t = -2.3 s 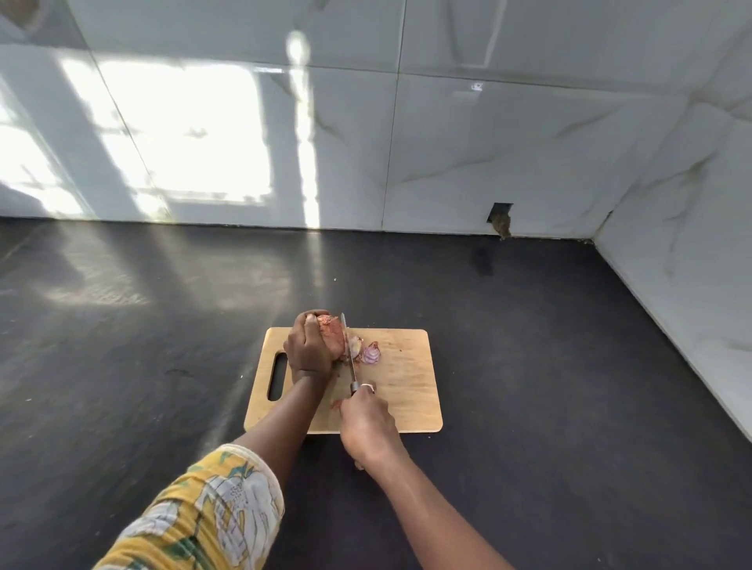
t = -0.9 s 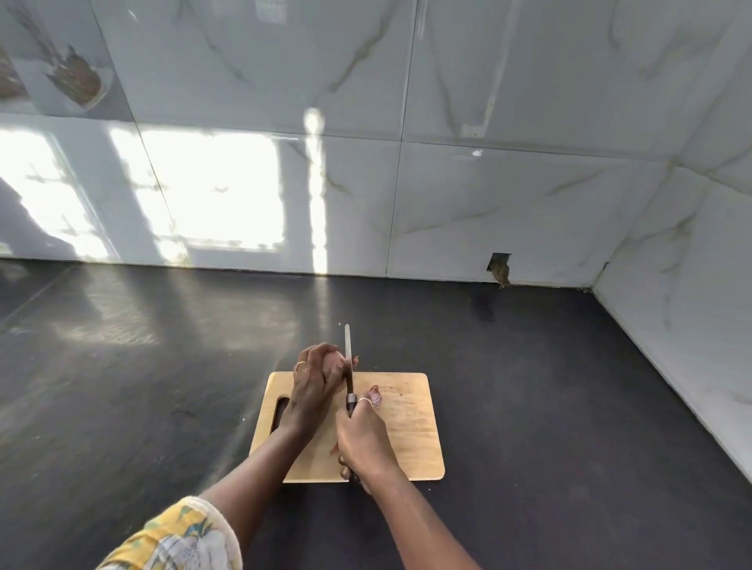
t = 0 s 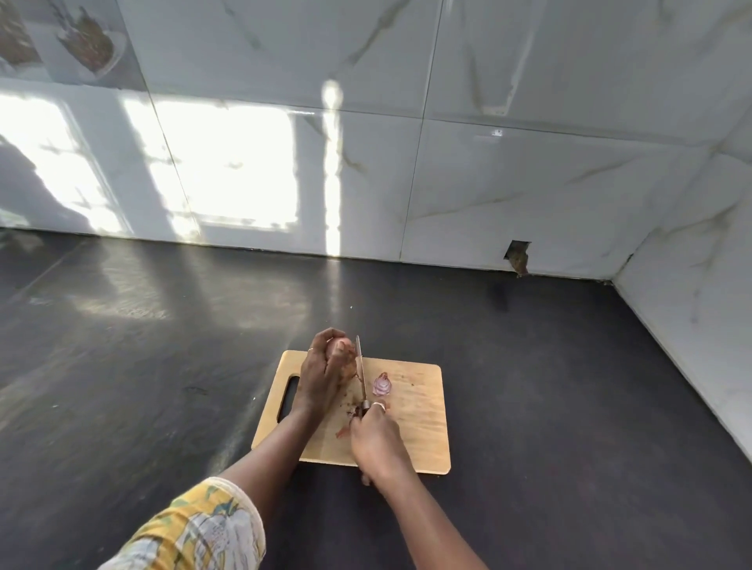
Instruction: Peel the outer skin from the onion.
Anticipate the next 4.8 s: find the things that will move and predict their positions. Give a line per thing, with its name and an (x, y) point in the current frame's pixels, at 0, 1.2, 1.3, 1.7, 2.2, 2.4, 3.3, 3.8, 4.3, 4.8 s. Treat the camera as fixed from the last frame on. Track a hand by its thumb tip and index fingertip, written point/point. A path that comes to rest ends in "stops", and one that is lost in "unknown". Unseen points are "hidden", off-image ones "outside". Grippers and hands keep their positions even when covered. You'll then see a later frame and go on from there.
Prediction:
red onion: (342, 353) (367, 370) (368, 373) (345, 370) (345, 368) (349, 368) (354, 357) (371, 364) stops
kitchen knife with black handle: (362, 378) (434, 433) (432, 433) (421, 438) (403, 402) stops
left hand: (342, 344)/(347, 340) (388, 388)/(357, 348) (386, 395)/(363, 352) (359, 395)/(341, 336) (345, 381)/(337, 350) (342, 373)/(340, 357) (312, 371)/(323, 369) (336, 375)/(338, 364) (359, 375)/(356, 354) (350, 374)/(345, 355)
right hand: (360, 414)/(357, 419) (425, 429)/(430, 411) (424, 429)/(429, 411) (423, 424)/(429, 404) (347, 392)/(364, 357) (340, 393)/(363, 346) (328, 381)/(360, 345) (345, 392)/(374, 353) (347, 399)/(373, 356) (347, 398)/(372, 352)

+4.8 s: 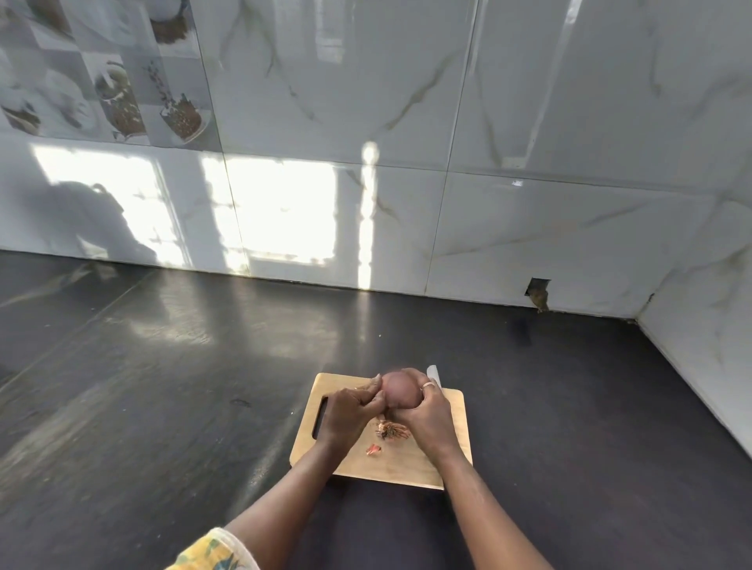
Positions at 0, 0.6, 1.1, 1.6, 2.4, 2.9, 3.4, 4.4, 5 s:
long pink strip of onion skin: hidden hidden hidden hidden (368, 376) (362, 406) (349, 466) stops
left hand: (379, 393)/(375, 376) (367, 391)/(374, 377) (369, 387)/(373, 381) (363, 385)/(367, 384) (346, 386)/(359, 386) (345, 397)/(353, 382) (383, 385)/(385, 380) (373, 381)/(376, 368) (362, 385)/(360, 373)
right hand: (377, 415)/(400, 373) (369, 417)/(394, 380) (369, 414)/(393, 375) (375, 419)/(390, 380) (388, 434)/(389, 383) (396, 425)/(403, 374) (385, 426)/(400, 376) (378, 434)/(391, 378) (388, 422)/(402, 375)

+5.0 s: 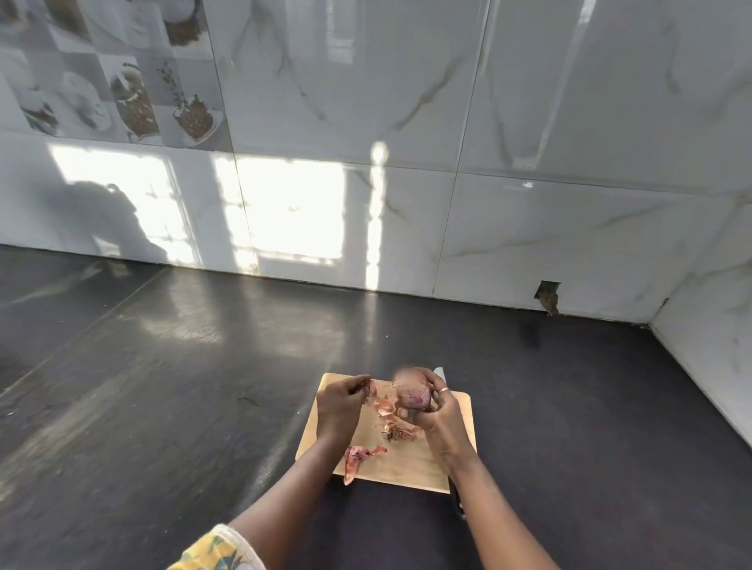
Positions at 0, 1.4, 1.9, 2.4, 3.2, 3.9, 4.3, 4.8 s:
left hand: (368, 386)/(367, 373) (372, 387)/(380, 389) (371, 380)/(376, 379) (365, 385)/(375, 380) (407, 386)/(411, 382) (398, 392)/(406, 374) (407, 384)/(397, 393) (389, 383)/(387, 393)
right hand: (394, 424)/(408, 377) (396, 421)/(401, 381) (406, 400)/(417, 380) (424, 384)/(424, 373) (407, 394)/(425, 370) (404, 402)/(421, 370) (406, 405)/(426, 371) (413, 394)/(427, 371)

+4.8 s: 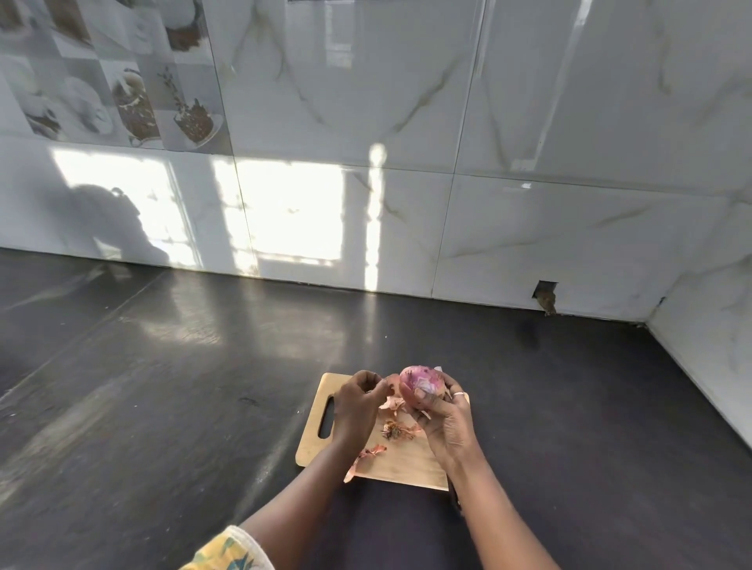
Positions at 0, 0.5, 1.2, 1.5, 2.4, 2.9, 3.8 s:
left hand: (388, 382)/(386, 391) (376, 397)/(383, 385) (397, 381)/(396, 372) (389, 378)/(380, 363) (372, 376)/(375, 384) (381, 388)/(382, 378) (392, 388)/(396, 375)
right hand: (412, 392)/(426, 370) (427, 381)/(428, 375) (412, 406)/(418, 366) (408, 408)/(416, 369) (412, 412)/(422, 370) (417, 384)/(422, 367) (405, 398)/(419, 377)

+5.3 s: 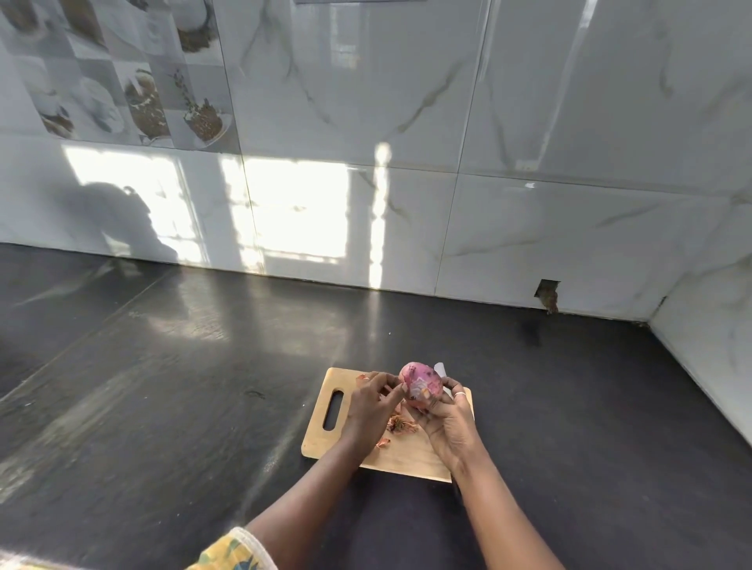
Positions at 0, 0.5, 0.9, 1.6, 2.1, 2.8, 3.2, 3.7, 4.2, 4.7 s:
broad orange piece of onion skin: hidden hidden hidden hidden hidden (392, 381) (376, 380) (379, 395) (382, 411) (382, 411)
left hand: (405, 384)/(404, 387) (404, 379)/(401, 377) (397, 384)/(408, 376) (399, 380)/(410, 376) (403, 378)/(402, 389) (380, 385)/(371, 392) (373, 388)/(364, 395) (399, 378)/(398, 366) (403, 383)/(400, 361) (393, 377)/(397, 369)
right hand: (414, 395)/(432, 377) (415, 396)/(433, 375) (413, 395)/(431, 373) (411, 396)/(429, 371) (414, 391)/(430, 370) (449, 368)/(419, 369) (434, 378)/(421, 366) (423, 378)/(413, 376) (430, 363)/(416, 364) (418, 384)/(416, 368)

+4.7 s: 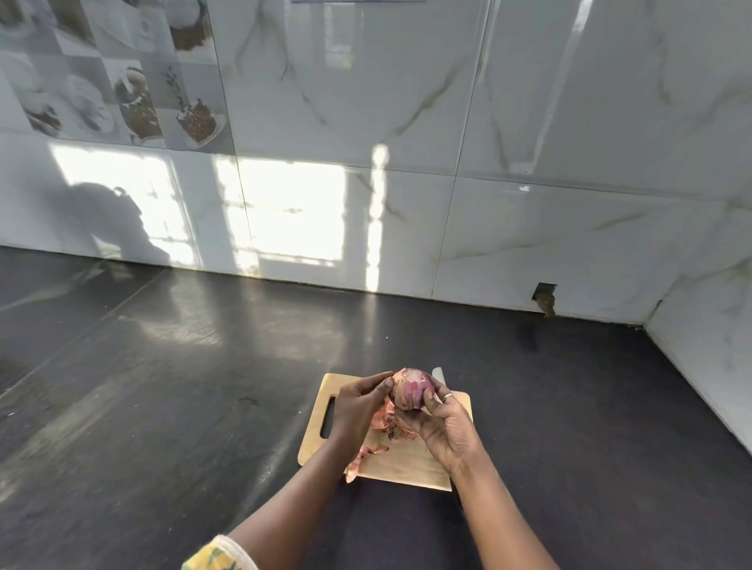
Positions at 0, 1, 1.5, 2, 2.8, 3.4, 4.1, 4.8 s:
left hand: (392, 384)/(396, 375) (390, 377)/(392, 370) (394, 381)/(394, 373) (393, 383)/(397, 375) (390, 385)/(391, 373) (394, 389)/(395, 386) (391, 391)/(393, 391) (402, 387)/(400, 378)
right hand: (417, 391)/(415, 375) (409, 416)/(416, 372) (408, 415)/(418, 373) (411, 410)/(420, 371) (418, 416)/(424, 373) (417, 418)/(420, 372) (413, 411)/(420, 374) (420, 407)/(426, 370)

